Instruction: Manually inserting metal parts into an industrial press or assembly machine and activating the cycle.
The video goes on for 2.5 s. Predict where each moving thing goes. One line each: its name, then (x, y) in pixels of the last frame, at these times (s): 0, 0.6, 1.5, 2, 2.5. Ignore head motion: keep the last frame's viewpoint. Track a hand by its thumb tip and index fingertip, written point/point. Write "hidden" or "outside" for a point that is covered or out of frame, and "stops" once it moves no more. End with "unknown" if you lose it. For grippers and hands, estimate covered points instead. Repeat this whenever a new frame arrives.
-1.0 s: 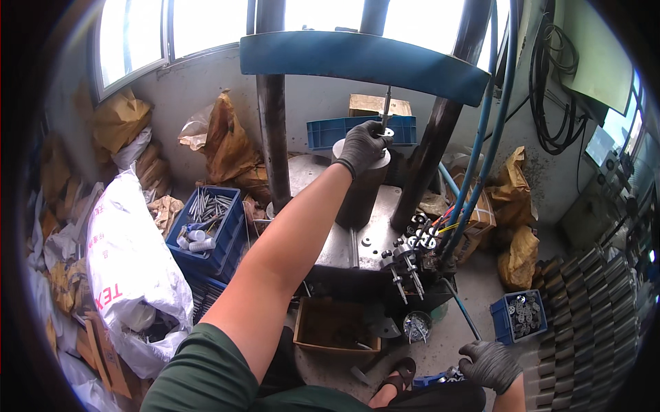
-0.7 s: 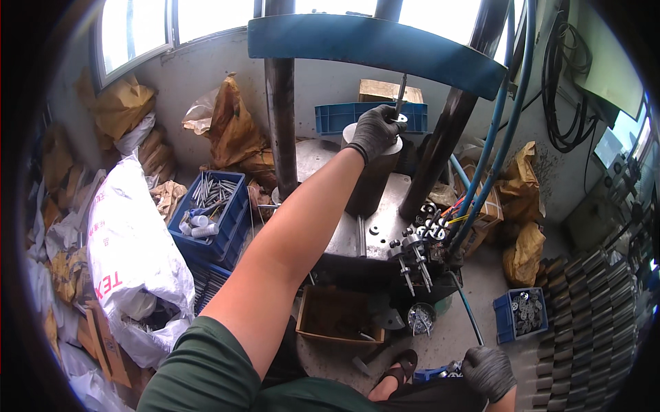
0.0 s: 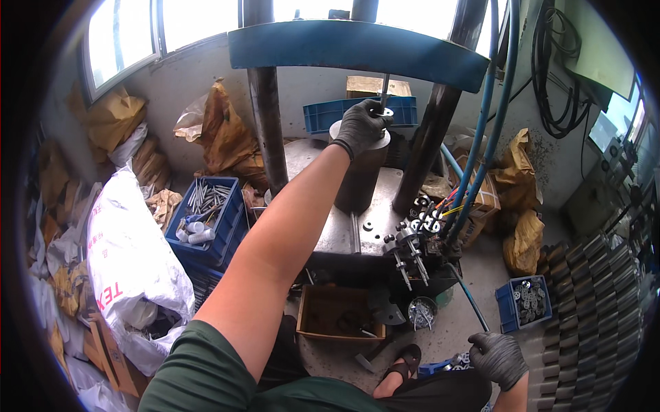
blue press control lever: (471, 301) (490, 255) (471, 298) stops
right hand: (476, 348)/(476, 338) (530, 211)/(535, 193) (479, 343)/(477, 331) (483, 337)/(480, 327) (485, 335)/(483, 323)

